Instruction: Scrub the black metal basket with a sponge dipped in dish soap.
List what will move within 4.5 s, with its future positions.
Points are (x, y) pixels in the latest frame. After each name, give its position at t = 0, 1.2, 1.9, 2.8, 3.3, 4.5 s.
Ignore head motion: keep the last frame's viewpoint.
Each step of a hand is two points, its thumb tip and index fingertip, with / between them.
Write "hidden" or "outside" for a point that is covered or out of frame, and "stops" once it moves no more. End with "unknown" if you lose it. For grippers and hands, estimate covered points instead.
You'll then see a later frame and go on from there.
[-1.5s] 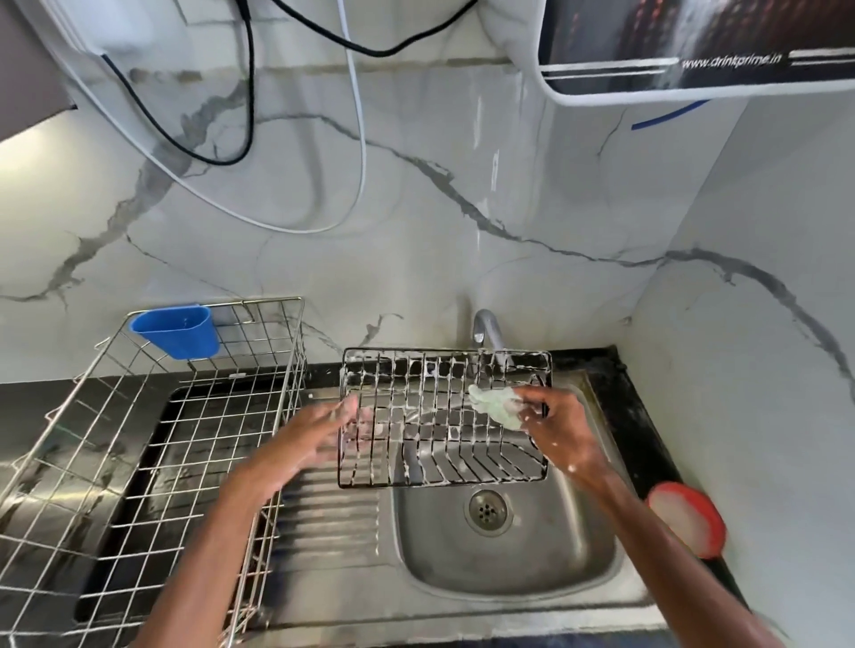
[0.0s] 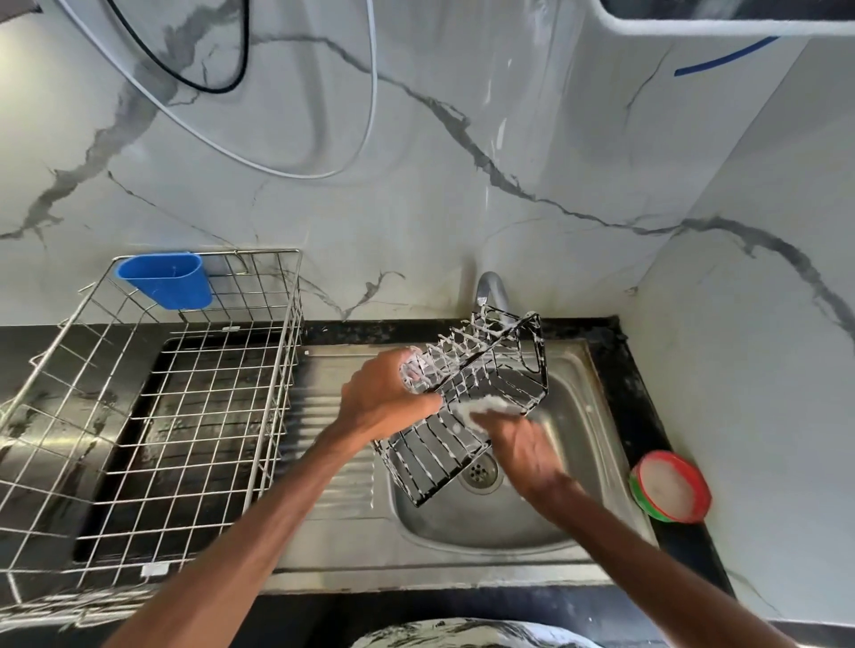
black wire basket: (461, 401) (465, 402) (491, 416) (505, 420) (556, 424) (539, 434)
pale green soapy sponge: (484, 410) (500, 396) (466, 453) (483, 499) (670, 456) hidden
left hand: (435, 403)/(412, 345) (444, 407)/(421, 363) (472, 426)/(438, 373) (492, 436)/(445, 380) (541, 436)/(499, 380) (516, 447)/(509, 381)
right hand: (497, 429)/(477, 405) (530, 397)/(502, 379) (482, 441)/(481, 453) (506, 510)/(480, 513) (703, 472)/(678, 450) (586, 423)/(593, 380)

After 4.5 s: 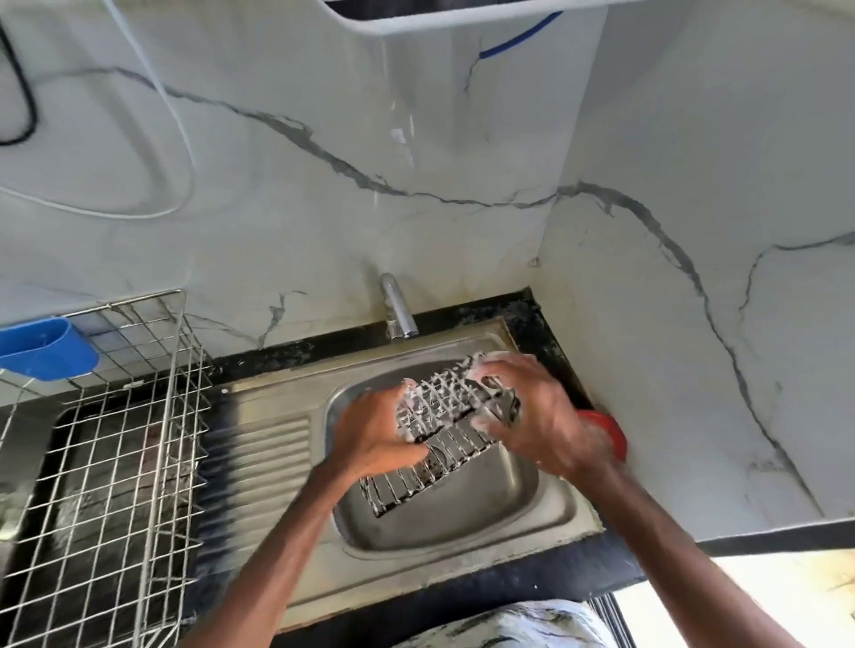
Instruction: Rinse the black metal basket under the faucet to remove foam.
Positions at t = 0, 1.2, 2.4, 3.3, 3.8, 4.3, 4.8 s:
black wire basket: (438, 430) (465, 429) (444, 427) (433, 386) (426, 395) (400, 414) (393, 401)
left hand: (422, 447)/(409, 382) (385, 356)/(402, 328) (397, 374)/(415, 376) (426, 333)/(437, 338) (402, 355)/(426, 359) (384, 354)/(408, 360) (389, 367)/(410, 367)
right hand: (474, 411)/(475, 367) (464, 437)/(498, 413) (439, 444)/(474, 419) (443, 415)/(452, 421) (452, 360)/(455, 358) (390, 368)/(395, 340) (401, 385)/(401, 353)

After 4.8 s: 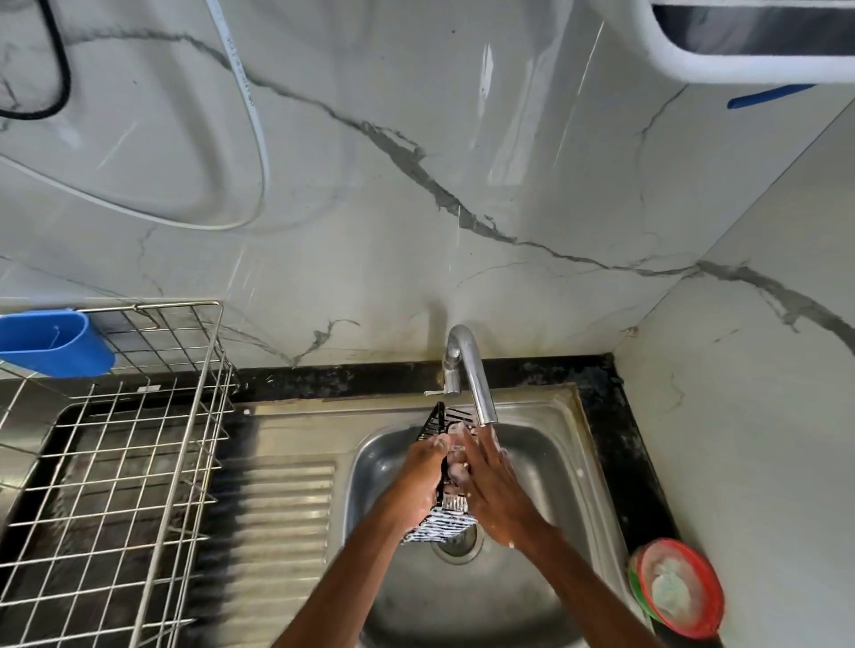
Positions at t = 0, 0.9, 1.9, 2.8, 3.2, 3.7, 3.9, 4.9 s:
black wire basket: (444, 488) (472, 488) (462, 506) (440, 476) (453, 492) (451, 506) (452, 498) (437, 460)
left hand: (444, 441)/(470, 447) (454, 451)/(465, 463) (458, 443)/(473, 459) (435, 446)/(448, 455) (433, 449)/(446, 462) (433, 453)/(448, 472) (430, 454)/(443, 468) (423, 441)/(438, 450)
right hand: (456, 470)/(461, 426) (470, 433)/(485, 432) (453, 442)/(461, 404) (431, 467)/(451, 421) (464, 403)/(447, 445) (428, 438)/(445, 401) (442, 431)/(444, 407) (430, 469)/(445, 421)

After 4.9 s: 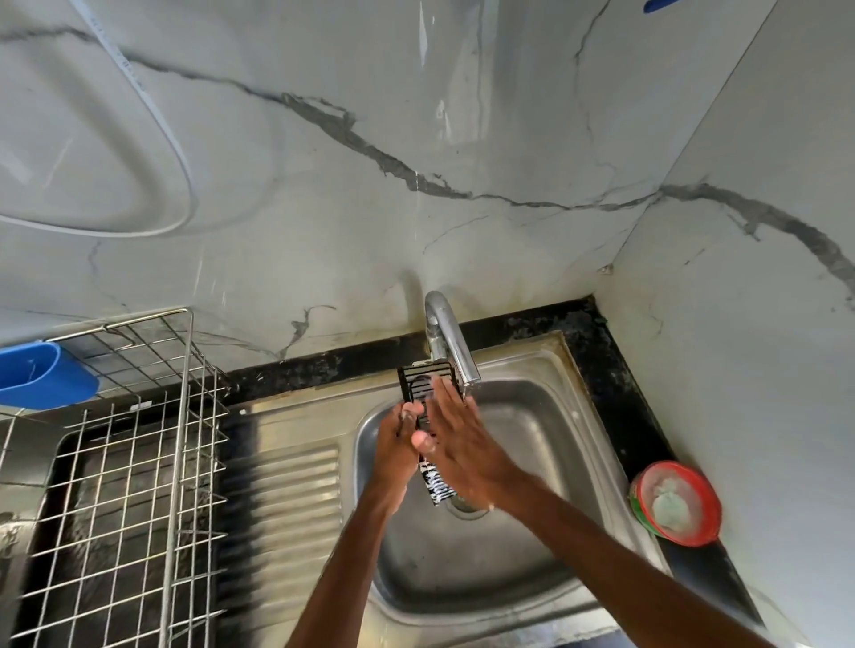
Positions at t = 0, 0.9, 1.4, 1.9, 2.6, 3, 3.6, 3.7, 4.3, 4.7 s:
black wire basket: (430, 425) (432, 424) (435, 428) (445, 421) (431, 422) (437, 420) (435, 417) (436, 417) (439, 421) (448, 435)
left hand: (414, 409)/(430, 415) (405, 400)/(422, 396) (407, 401)/(425, 397) (411, 397)/(422, 386) (400, 397)/(406, 392) (407, 385)/(410, 377) (408, 386)/(408, 376) (408, 385)/(411, 375) (409, 397)/(418, 384) (423, 408)/(438, 403)
right hand: (420, 434)/(431, 387) (441, 495)/(458, 427) (434, 399)/(443, 352) (479, 481)/(476, 423) (450, 420)/(450, 373) (460, 423)/(467, 379) (473, 412)/(461, 377) (475, 410)/(463, 378) (453, 413)/(446, 369) (473, 444)/(467, 398)

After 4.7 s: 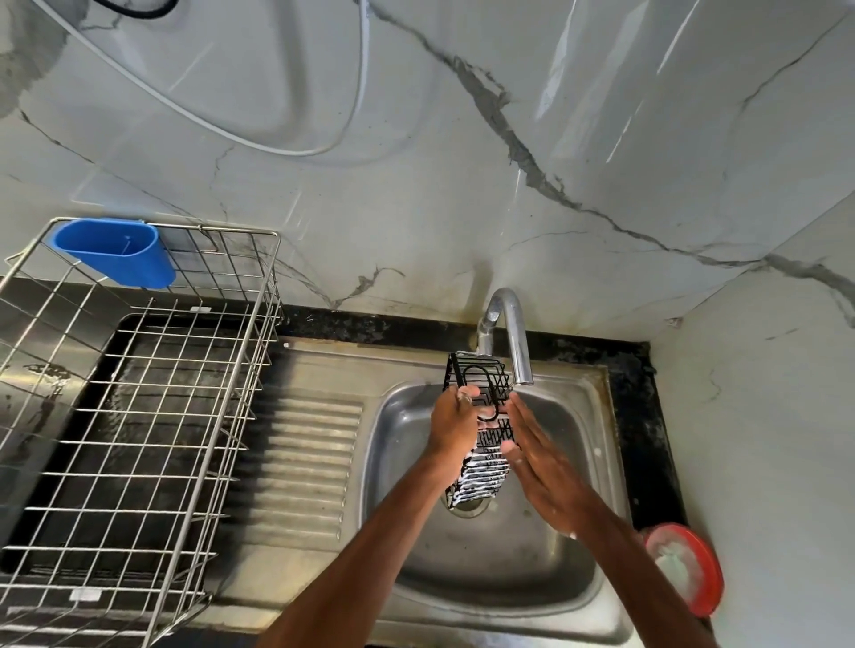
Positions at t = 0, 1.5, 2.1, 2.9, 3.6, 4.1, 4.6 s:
black wire basket: (481, 428) (513, 461) (509, 463) (497, 488) (501, 477) (499, 458) (503, 472)
left hand: (464, 395)/(480, 395) (523, 405)/(523, 389) (517, 387)/(506, 394) (505, 394)/(491, 390) (515, 378)/(505, 375) (530, 428)/(523, 419) (518, 406)/(509, 406)
right hand: (507, 443)/(513, 399) (539, 448)/(524, 453) (533, 441)/(517, 446) (525, 418)/(496, 421) (527, 426)/(499, 418) (537, 446)/(518, 437) (538, 445)/(519, 440)

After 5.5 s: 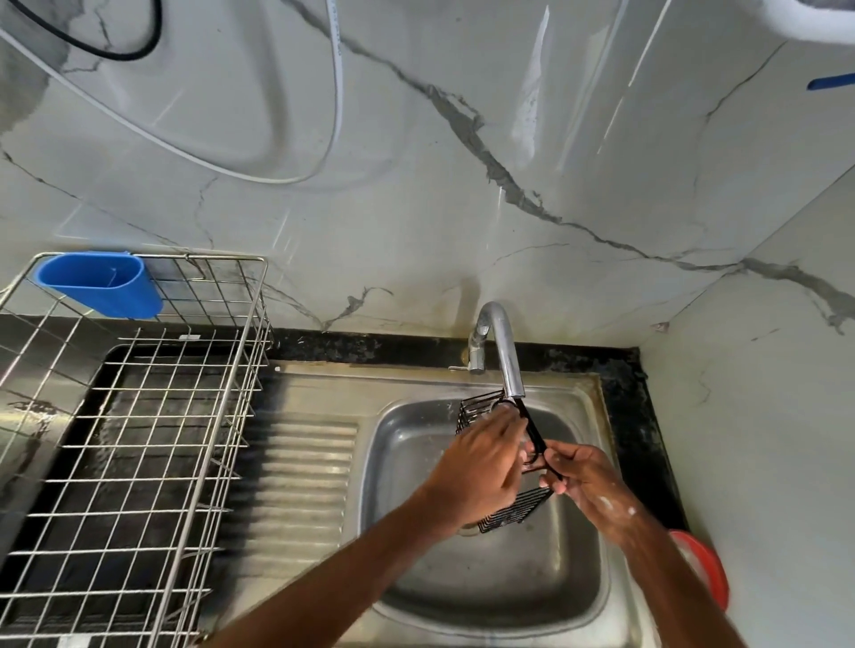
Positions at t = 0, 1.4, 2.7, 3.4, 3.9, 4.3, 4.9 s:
black wire basket: (505, 465) (480, 479) (462, 459) (470, 467) (474, 467) (469, 467) (478, 468)
left hand: (521, 451)/(521, 414) (468, 438)/(476, 451) (450, 428)/(460, 430) (438, 444)/(444, 460) (458, 455)/(445, 460) (475, 446)/(441, 447) (485, 430)/(447, 441)
right hand: (538, 457)/(525, 450) (475, 381)/(474, 394) (472, 483)/(500, 435) (471, 489)/(481, 484) (455, 482)/(465, 471) (489, 448)/(493, 417) (494, 437)/(500, 412)

